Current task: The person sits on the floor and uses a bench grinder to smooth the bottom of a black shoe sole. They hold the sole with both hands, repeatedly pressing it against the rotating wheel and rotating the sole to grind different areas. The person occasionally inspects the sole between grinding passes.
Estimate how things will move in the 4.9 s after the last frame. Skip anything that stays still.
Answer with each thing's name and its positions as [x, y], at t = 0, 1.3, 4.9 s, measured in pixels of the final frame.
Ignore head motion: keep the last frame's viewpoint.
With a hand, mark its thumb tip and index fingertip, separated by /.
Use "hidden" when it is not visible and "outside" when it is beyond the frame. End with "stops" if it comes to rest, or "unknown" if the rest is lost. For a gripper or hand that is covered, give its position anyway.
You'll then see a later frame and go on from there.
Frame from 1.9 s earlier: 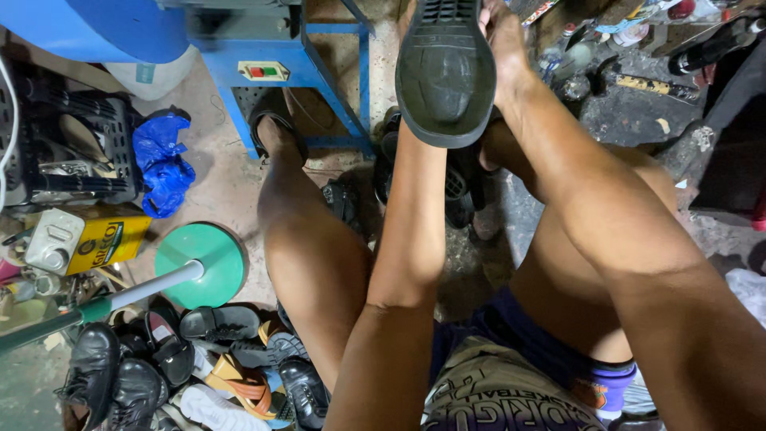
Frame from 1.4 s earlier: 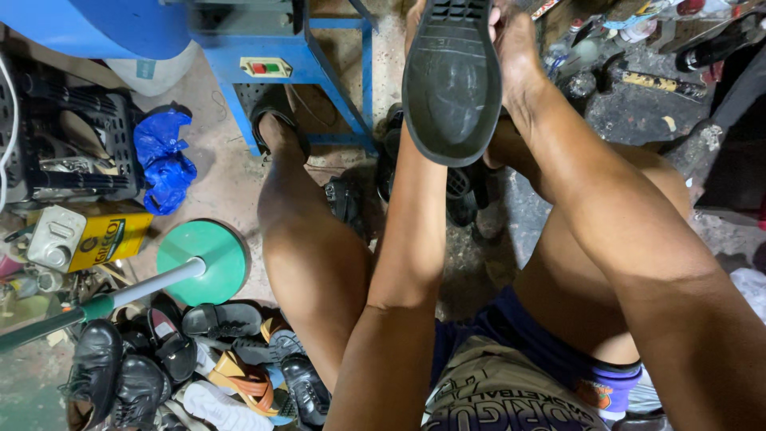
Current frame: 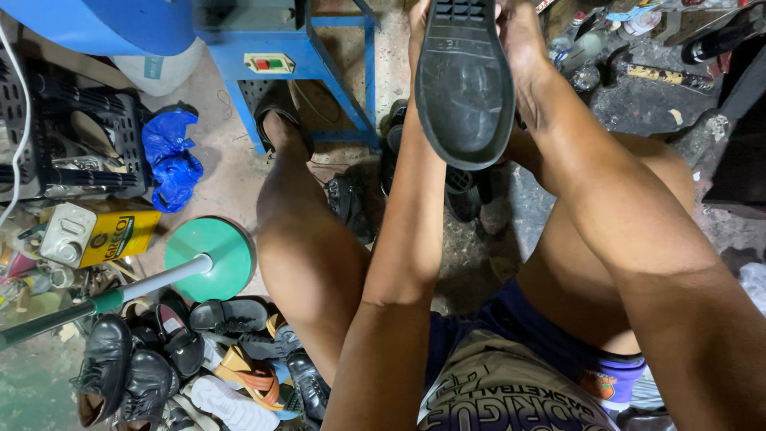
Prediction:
black shoe sole with grid heel: [463, 60] [477, 56] [390, 36]
left hand: outside outside/[474, 0] [456, 16]/[473, 5]

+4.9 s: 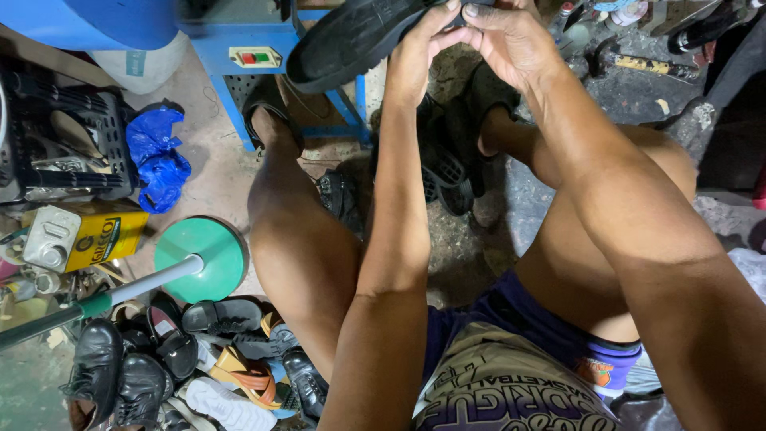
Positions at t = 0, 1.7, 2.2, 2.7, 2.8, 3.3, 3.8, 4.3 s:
black shoe sole with grid heel: [377, 26] [451, 1] outside outside outside [459, 4] outside [464, 10]
left hand: [443, 5]/outside outside outside outside outside outside outside outside

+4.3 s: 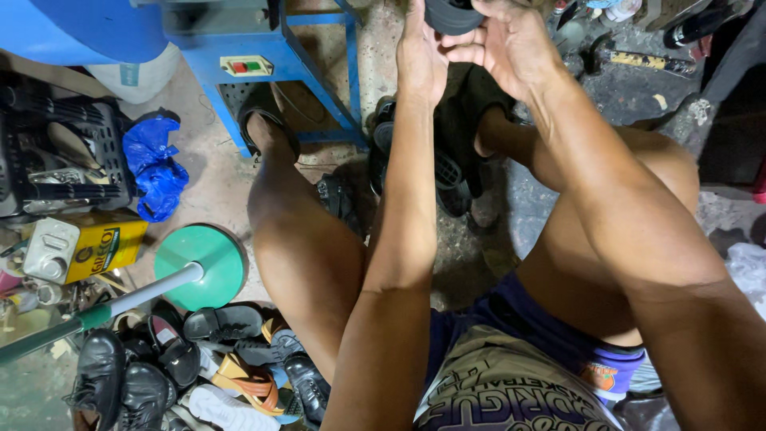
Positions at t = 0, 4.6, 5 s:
black shoe sole with grid heel: [454, 14] [478, 35] [478, 55]
right hand: outside [504, 15]/[494, 6] [511, 16]/[492, 18]

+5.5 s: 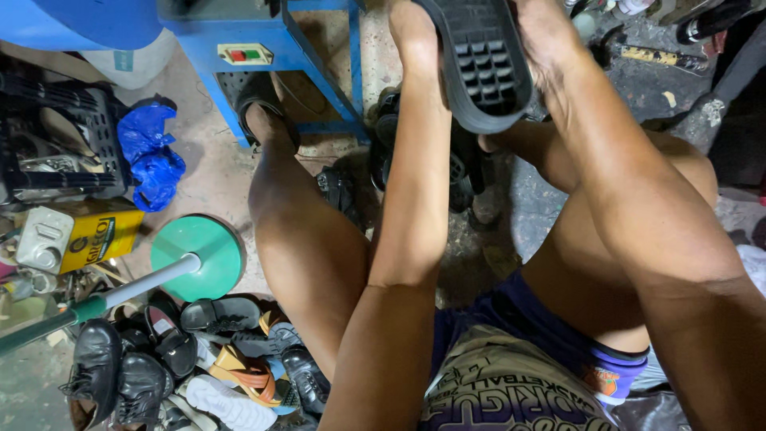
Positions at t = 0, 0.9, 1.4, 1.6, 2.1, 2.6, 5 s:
black shoe sole with grid heel: [479, 36] [492, 61] [511, 58] [511, 68] [499, 64] [483, 70] [349, 185]
glossy black shoe sole: [305, 378] [305, 378] [305, 378] [305, 378] [305, 378] hidden [268, 374]
right hand: outside [532, 6]/[519, 2] [546, 3]/[529, 21] [537, 24]/[516, 20] [512, 47]/[493, 28] [527, 86]/[493, 65] unknown

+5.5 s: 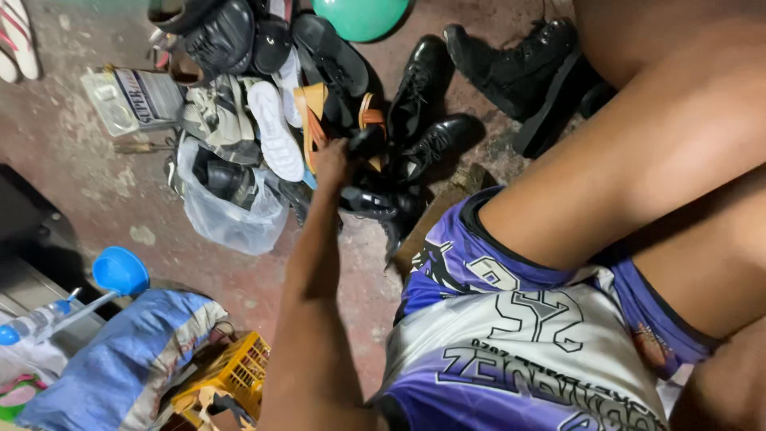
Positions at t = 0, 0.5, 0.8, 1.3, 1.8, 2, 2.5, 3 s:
glossy black shoe sole: [363, 146] [475, 141] outside outside outside outside outside outside
left hand: [357, 146]/[344, 130] [472, 189]/[479, 170] outside outside outside outside outside outside

